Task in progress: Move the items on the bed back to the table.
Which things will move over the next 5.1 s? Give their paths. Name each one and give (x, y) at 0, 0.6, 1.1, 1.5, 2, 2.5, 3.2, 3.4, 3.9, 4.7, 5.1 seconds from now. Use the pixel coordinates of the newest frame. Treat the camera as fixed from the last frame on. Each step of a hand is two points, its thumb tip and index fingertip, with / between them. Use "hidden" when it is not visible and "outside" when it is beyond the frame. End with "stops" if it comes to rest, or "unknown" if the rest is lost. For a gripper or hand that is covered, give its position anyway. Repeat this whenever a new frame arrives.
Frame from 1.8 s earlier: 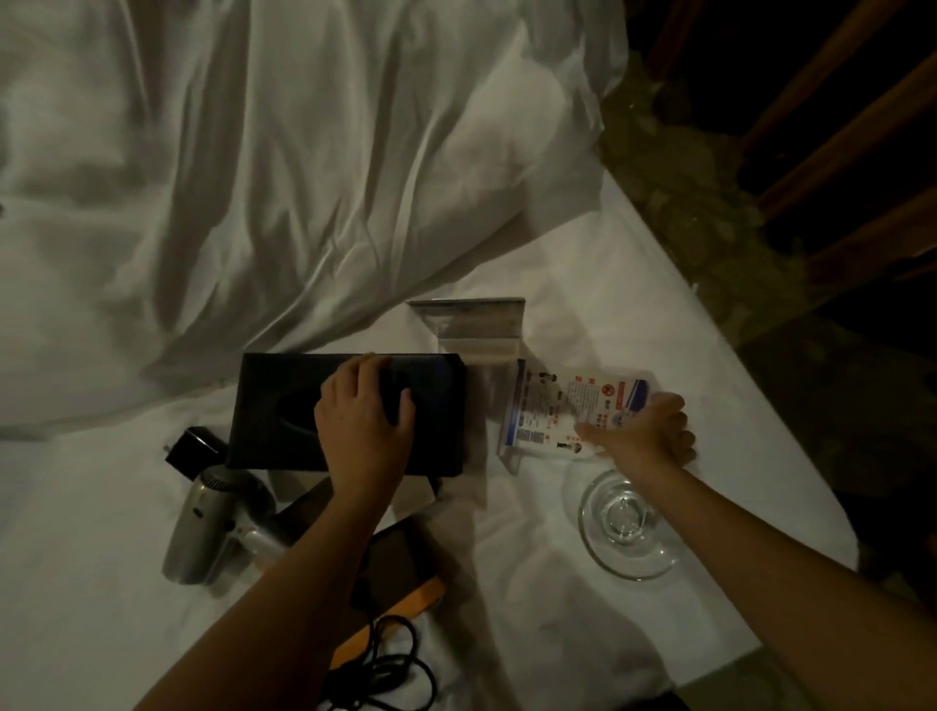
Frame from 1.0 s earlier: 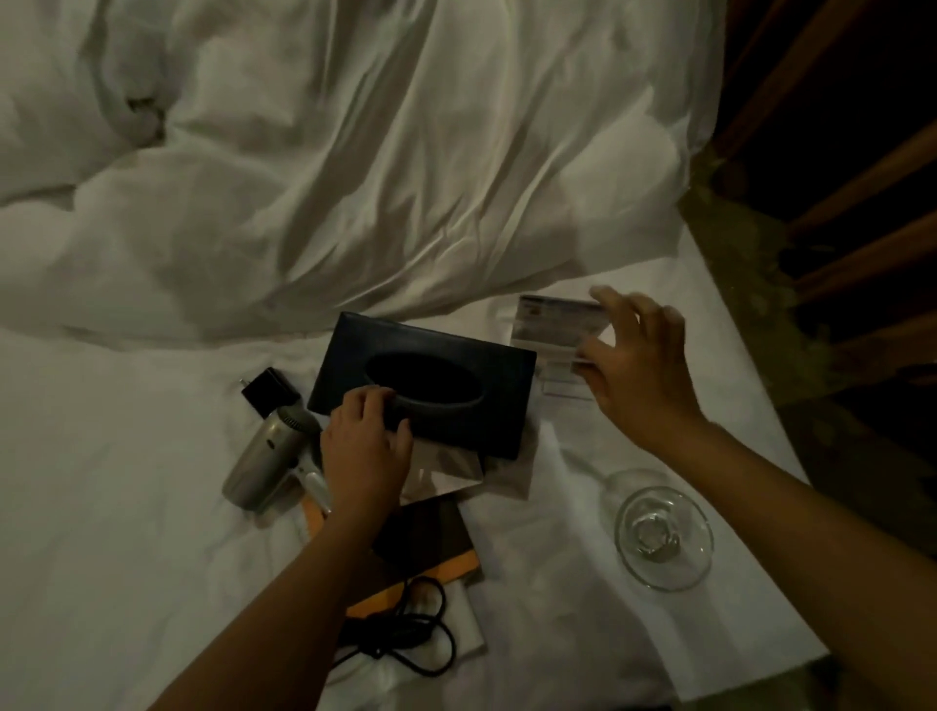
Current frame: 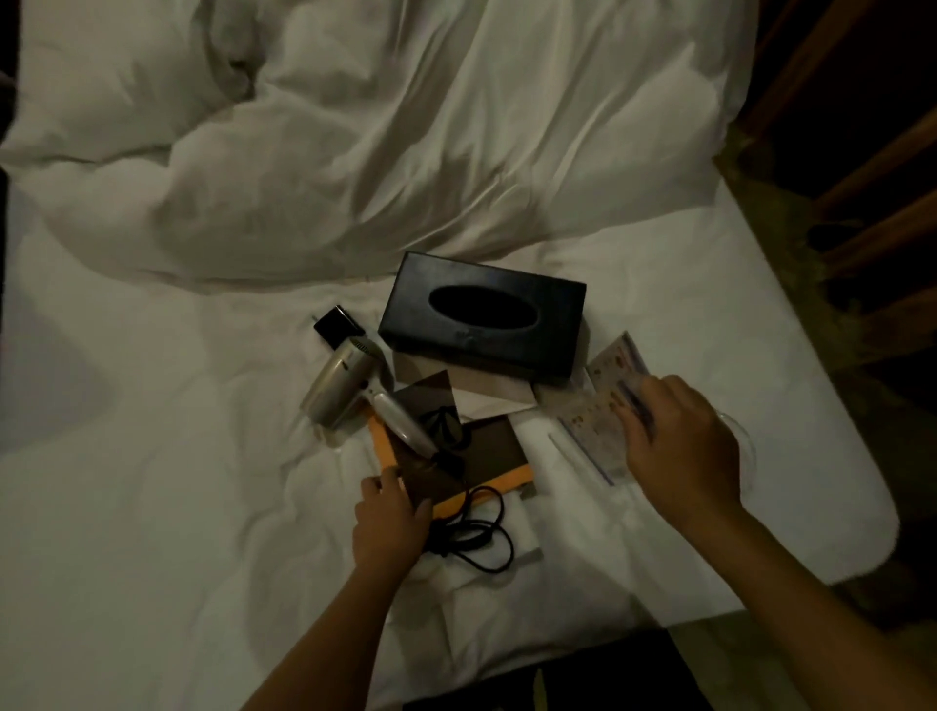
clear acrylic sign stand: (594, 437) (561, 492) (554, 491) (552, 481) (551, 481) (577, 483) outside hidden hidden hidden hidden
clear acrylic sign stand: (618, 372) (586, 428) (583, 423) (578, 414) (578, 418) (606, 417) outside hidden hidden hidden hidden
silver hair dryer with black cord: (353, 378) (353, 378) (353, 378) (350, 382) (355, 393) (384, 387) outside outside hidden hidden hidden
left hand: (427, 497)/(395, 469) (403, 536)/(417, 497) (367, 474)/(362, 481) (428, 445)/(364, 445) (394, 480)/(337, 469) (403, 481)/(352, 459) (928, 655)/(888, 576) outside unknown
right hand: (626, 406)/(635, 408) (593, 460)/(605, 463) (586, 458)/(601, 459) (581, 448)/(595, 451) (577, 445)/(590, 446) (613, 450)/(624, 450) outside unknown

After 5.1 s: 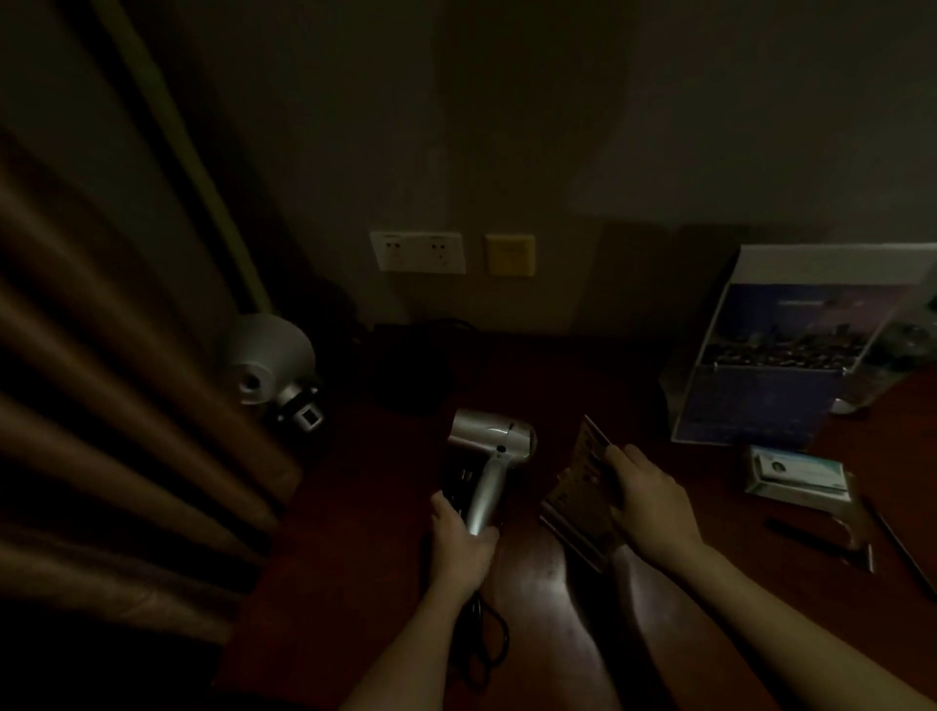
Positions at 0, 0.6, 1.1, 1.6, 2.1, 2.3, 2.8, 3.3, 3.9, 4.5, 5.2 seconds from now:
clear acrylic sign stand: (580, 516) (601, 471) (605, 467) (645, 529) (777, 611) (867, 635) outside (929, 655) stops
clear acrylic sign stand: (590, 454) (606, 403) (605, 397) (643, 459) (784, 543) (866, 570) outside outside outside outside (922, 422)
silver hair dryer with black cord: (493, 449) (540, 359) (540, 348) (532, 349) stops
left hand: (489, 525)/(443, 481) (539, 411)/(504, 384) (537, 396)/(498, 375) (538, 448)/(535, 429) (647, 513)/(649, 496) (720, 547)/(718, 527) (795, 570)/(783, 547) (828, 554)/(817, 531) (823, 487)/(827, 473) (832, 465)/(820, 467) (831, 476)/(834, 471)
right hand: (597, 490)/(596, 457) (616, 439)/(612, 403) (609, 412)/(610, 385) (659, 482)/(650, 450) (828, 581)/(804, 530) outside/(895, 553) outside outside outside outside (918, 339)/outside

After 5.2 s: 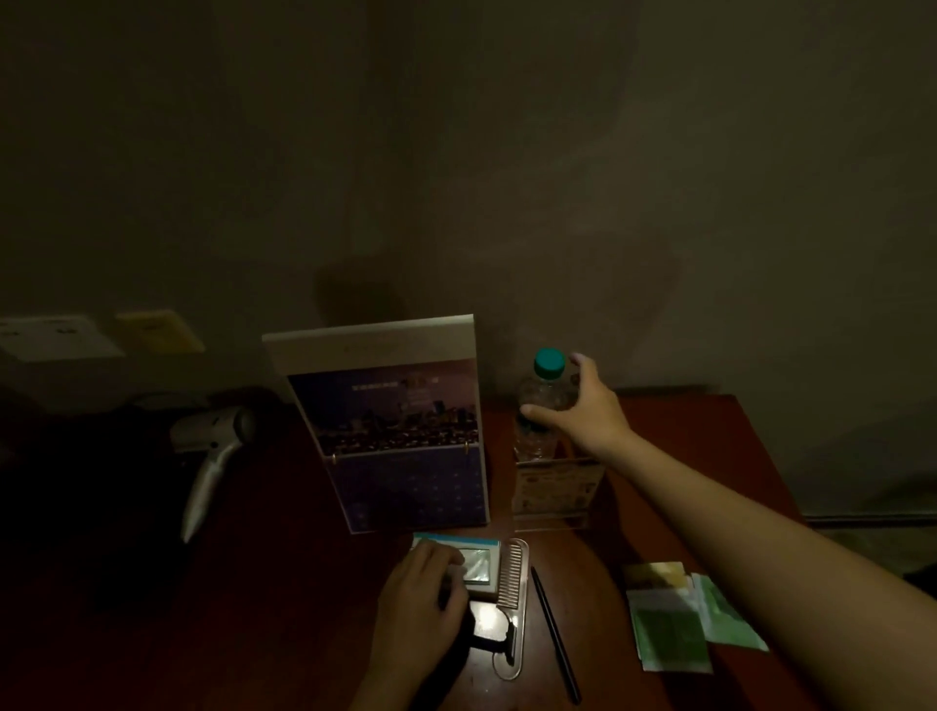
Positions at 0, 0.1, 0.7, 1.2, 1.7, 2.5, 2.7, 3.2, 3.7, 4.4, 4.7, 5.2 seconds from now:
clear acrylic sign stand: outside outside outside outside outside outside outside outside outside (552, 527) (526, 472) (528, 507)
clear acrylic sign stand: (555, 494) (555, 494) (555, 494) (555, 494) (555, 494) (547, 436) (533, 416) (527, 424) stops
water bottle with teal cap: (543, 409) (543, 408) (658, 420) (697, 633) outside (696, 700) stops
left hand: (459, 576)/(462, 570) (451, 570)/(455, 565) (447, 583)/(449, 571) (448, 676)/(450, 638) (450, 650)/(448, 612) (463, 529)/(466, 512) (463, 527)/(464, 514) (445, 550)/(446, 528) (419, 671)/(424, 630) (431, 611)/(428, 575) (425, 569)/(427, 542) (487, 623)/(490, 586)
right hand: (522, 407)/(566, 352) (515, 412)/(549, 367) (637, 419)/(690, 386) (677, 685)/(733, 622) outside/(758, 637) (579, 414)/(571, 408) (560, 393)/(552, 389) (539, 474)/(543, 420) outside (549, 472)/(541, 468) (527, 440)/(509, 406) outside/(684, 600)

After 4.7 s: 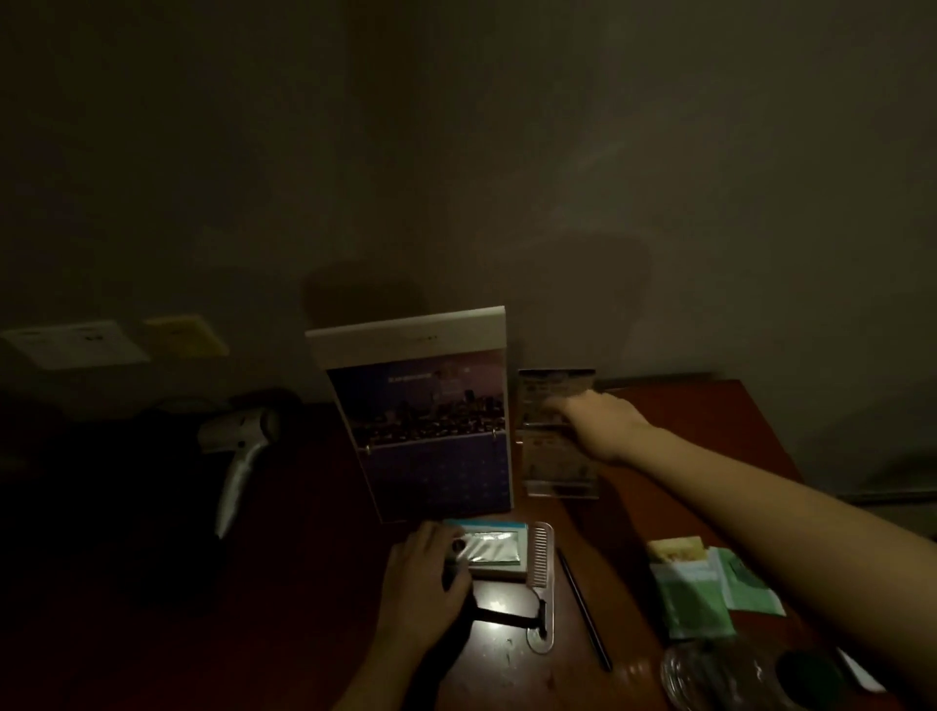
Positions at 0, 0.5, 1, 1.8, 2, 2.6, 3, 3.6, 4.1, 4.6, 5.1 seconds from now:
clear acrylic sign stand: (559, 460) (572, 488) (572, 488) (572, 488) (572, 488) (572, 488) hidden hidden hidden hidden hidden
water bottle with teal cap: (739, 676) (739, 676) (655, 574) (610, 508) (610, 508) (610, 508) hidden hidden hidden hidden hidden
left hand: (465, 555)/(465, 530) (529, 603)/(528, 569) (521, 628)/(519, 592) (501, 639)/(499, 606) (507, 644)/(499, 607) outside outside unknown
right hand: (559, 430)/(538, 399) (792, 704)/(718, 573) (643, 622)/(639, 534) (590, 611)/(587, 586) (595, 622)/(590, 591) outside unknown

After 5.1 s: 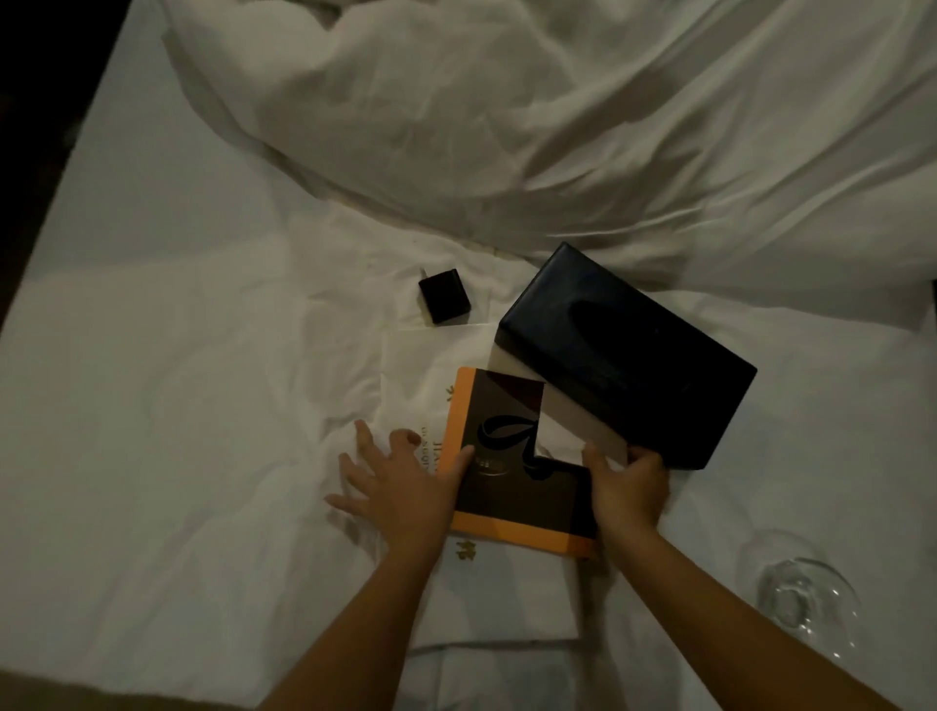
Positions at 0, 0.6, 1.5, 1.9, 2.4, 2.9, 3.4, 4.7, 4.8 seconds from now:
brown-orange booklet with white plastic bag: (515, 463) (462, 490) (358, 532) (377, 530) (378, 531) outside hidden hidden hidden
white notepad: (580, 430) (567, 459) (580, 541) (503, 530) (516, 511) outside hidden hidden hidden
white, yellow and green medicine box: hidden (580, 544) (508, 533) hidden hidden hidden hidden hidden hidden
left hand: (470, 444)/(417, 436) (400, 486)/(381, 492) (314, 540)/(309, 530) (353, 538)/(336, 514) (354, 531)/(346, 501) outside/(323, 656) outside unknown
right hand: (591, 445)/(631, 446) (590, 509)/(595, 507) (595, 565)/(600, 550) (503, 560)/(542, 515) (517, 541)/(533, 502) outside unknown

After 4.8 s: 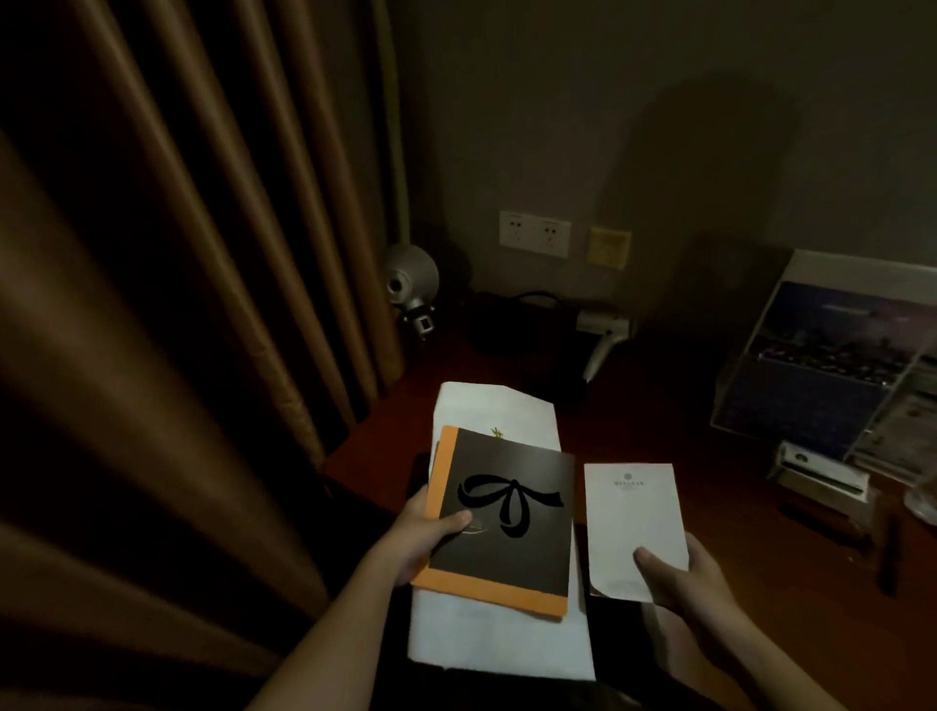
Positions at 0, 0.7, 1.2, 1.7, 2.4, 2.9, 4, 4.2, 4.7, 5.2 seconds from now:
brown-orange booklet with white plastic bag: (498, 520) (448, 435) (413, 425) (405, 417) stops
white notepad: (635, 529) (555, 458) (516, 457) (528, 449) (443, 432) stops
white, yellow and green medicine box: hidden hidden hidden hidden (534, 454) (539, 461) (689, 512) (694, 480) (722, 439) (722, 439)
white and blue small box: (821, 476) (821, 476) (821, 476) (821, 476) (821, 476) (821, 476) (821, 476) (821, 476) (795, 481) (786, 471)
left hand: (471, 513)/(463, 487) (432, 431)/(431, 419) (396, 420)/(384, 403) (391, 418)/(378, 407) (381, 402)/(381, 402) (422, 397)/(423, 395) (573, 459)/(575, 454) (585, 451)/(587, 446) (618, 435)/(618, 432) (610, 437)/(611, 434)
right hand: (633, 553)/(647, 524) (544, 460)/(562, 453) (502, 459)/(532, 449) (532, 445)/(541, 453) (493, 450)/(537, 448) (505, 470)/(553, 462) (704, 521)/(709, 498) (708, 489)/(713, 463) (777, 478)/(800, 433) (784, 483)/(807, 440)

